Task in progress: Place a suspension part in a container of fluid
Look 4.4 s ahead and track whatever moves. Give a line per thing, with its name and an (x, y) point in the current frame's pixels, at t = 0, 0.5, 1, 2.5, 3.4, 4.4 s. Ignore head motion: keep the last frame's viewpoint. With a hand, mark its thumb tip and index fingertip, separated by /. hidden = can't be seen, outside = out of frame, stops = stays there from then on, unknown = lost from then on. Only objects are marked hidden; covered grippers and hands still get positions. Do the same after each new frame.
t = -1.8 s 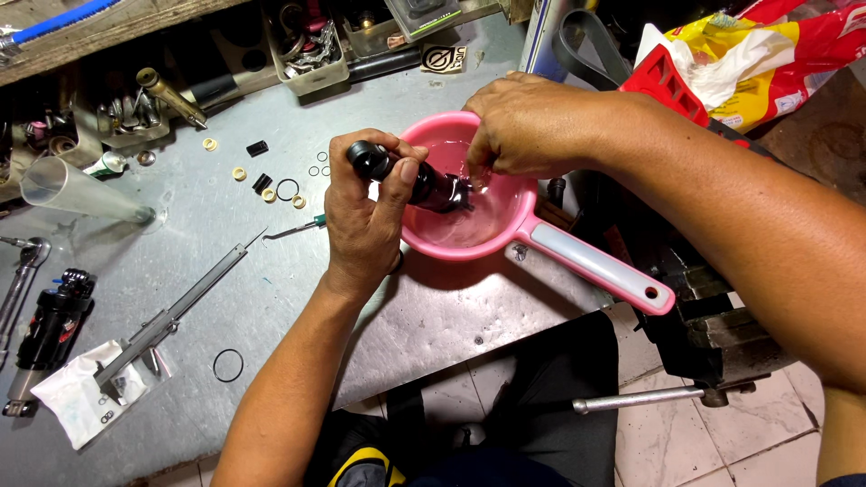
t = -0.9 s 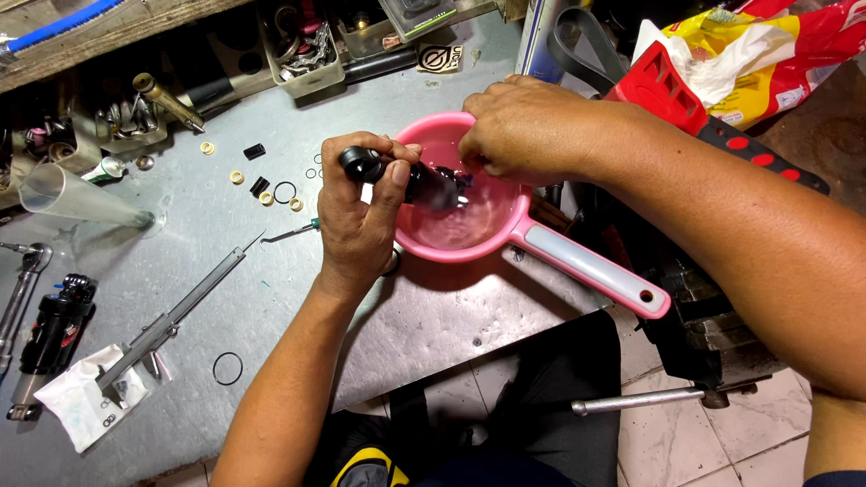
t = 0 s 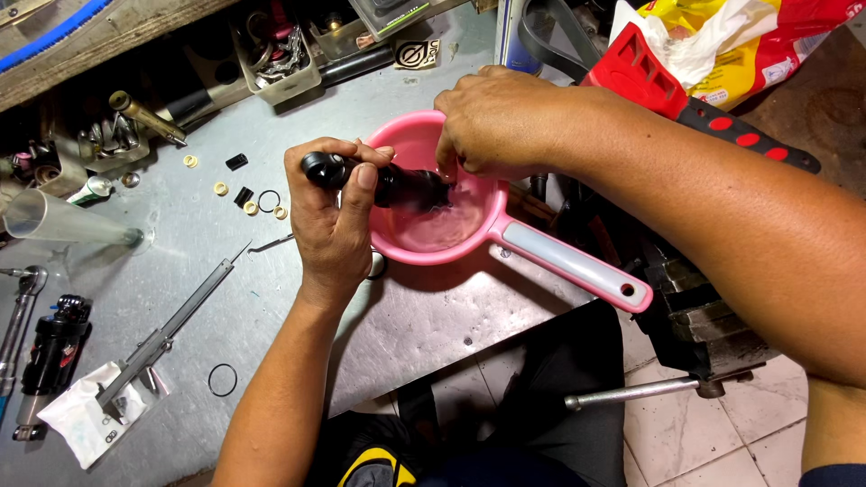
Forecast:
right hand: (463, 169)/(447, 182) (464, 169)/(444, 174) (466, 173)/(452, 167) (463, 173)/(458, 169) (462, 171)/(460, 169) (473, 175)/(461, 162)

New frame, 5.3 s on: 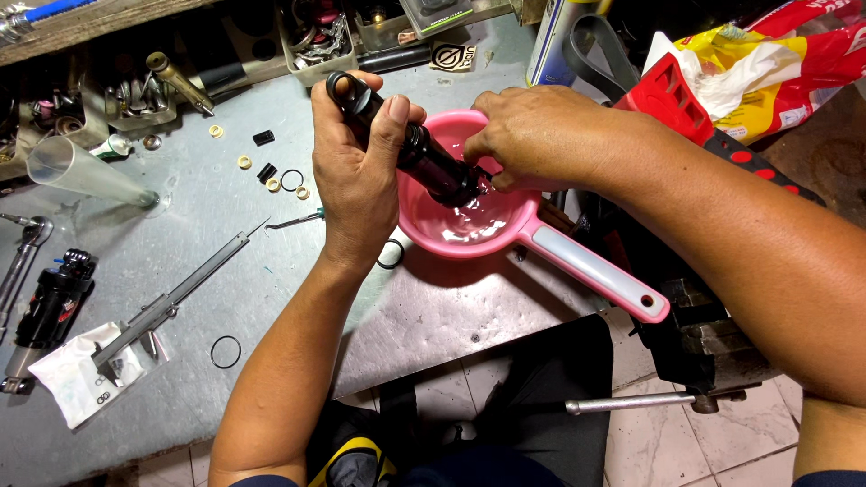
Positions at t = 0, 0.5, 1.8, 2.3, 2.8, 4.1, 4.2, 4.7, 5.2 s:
black bicycle shock absorber with blue lever: (411, 146) (420, 153) (428, 173) stops
left hand: (396, 98)/(375, 90) (406, 120)/(393, 102) (428, 162)/(418, 148) (423, 162)/(415, 146) (425, 164)/(414, 147) (421, 158)/(411, 144) stops
right hand: (492, 191)/(475, 169) (488, 188)/(483, 176) (476, 162)/(493, 157) (486, 160)/(475, 164) (493, 171)/(478, 167) (488, 162)/(469, 174) (488, 164)/(469, 174) (491, 161)/(467, 171) (498, 156)/(467, 177)

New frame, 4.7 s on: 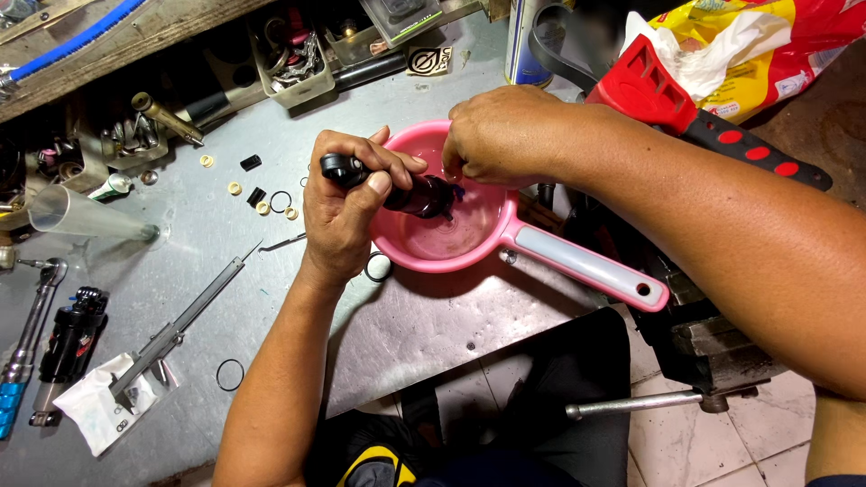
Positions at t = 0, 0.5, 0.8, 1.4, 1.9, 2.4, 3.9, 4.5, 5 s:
right hand: (472, 168)/(450, 179) (479, 161)/(451, 185) (482, 159)/(451, 185) (481, 160)/(458, 189) (484, 167)/(464, 189) (484, 159)/(459, 194) (477, 170)/(456, 181) stops

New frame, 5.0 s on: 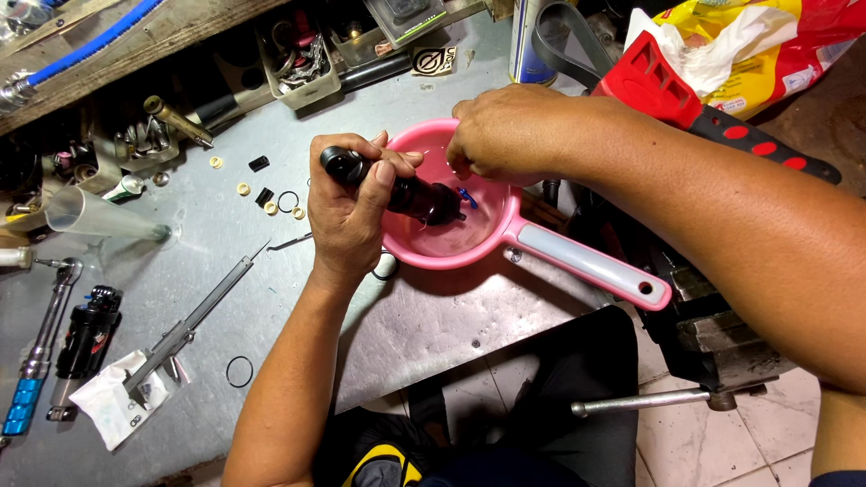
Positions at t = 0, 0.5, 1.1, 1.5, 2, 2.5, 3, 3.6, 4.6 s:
left hand: (386, 166)/(371, 156) (391, 168)/(374, 160) (388, 171)/(376, 162) (389, 172)/(376, 162) (388, 173)/(377, 164) (389, 172)/(380, 161) (418, 191)/(385, 154) (373, 184)/(343, 160) (392, 202)/(367, 174)
right hand: (482, 164)/(461, 178) (474, 169)/(460, 178) (466, 136)/(451, 145) (473, 123)/(452, 129) (468, 130)/(456, 135) (473, 128)/(459, 136) (475, 127)/(453, 135) (466, 96)/(451, 95) (465, 114)/(449, 107)

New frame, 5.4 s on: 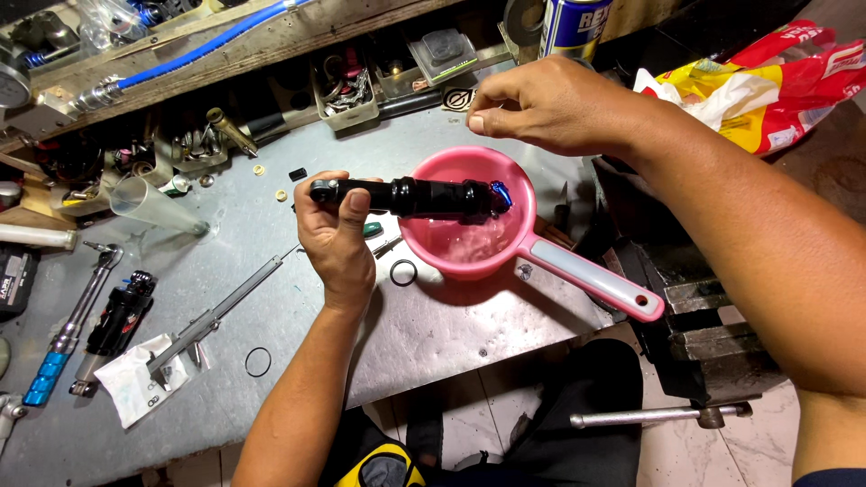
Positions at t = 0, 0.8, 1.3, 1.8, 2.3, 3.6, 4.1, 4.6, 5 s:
black bicycle shock absorber with blue lever: (410, 198) (485, 129) (480, 172) (456, 192) (440, 209) (446, 210) (448, 198) (456, 204) (456, 203)
left hand: (359, 191)/(340, 179) (415, 240)/(417, 194) (413, 258)/(426, 199) (416, 256)/(424, 199) (421, 235)/(382, 178) (435, 225)/(404, 195) (426, 205)/(406, 166) (433, 189)/(422, 152) (437, 187)/(424, 154)
right hand: (475, 122)/(478, 127) (495, 77)/(494, 51) (462, 150)/(459, 106) (434, 182)/(415, 130) (438, 183)/(396, 149) (480, 200)/(479, 206) (492, 156)/(482, 148) (492, 154)/(482, 149) (494, 245)/(484, 191)

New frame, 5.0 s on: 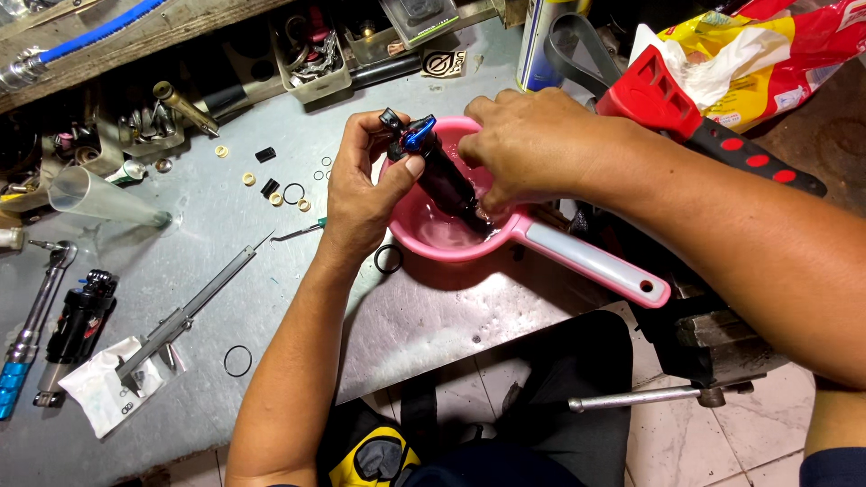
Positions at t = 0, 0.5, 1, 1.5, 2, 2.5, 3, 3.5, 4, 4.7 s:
black bicycle shock absorber with blue lever: (440, 177) (441, 172) (442, 171) (440, 169) (443, 169) (442, 169) (440, 182) (457, 172) (439, 178) (447, 194)
left hand: (417, 160)/(401, 122) (418, 162)/(399, 124) (417, 161)/(397, 123) (419, 159)/(392, 126) (420, 159)/(399, 122) (422, 158)/(396, 128) (419, 160)/(402, 124) (456, 144)/(423, 111) (424, 163)/(409, 115) (456, 194)/(411, 141)
right hand: (482, 221)/(469, 162) (485, 173)/(487, 175) (481, 187)/(478, 172) (478, 179)/(481, 176) (504, 176)/(491, 190) (492, 169)/(498, 178) (480, 168)/(474, 167) (486, 167)/(496, 169) (475, 171)/(475, 172) (471, 176)/(470, 170)

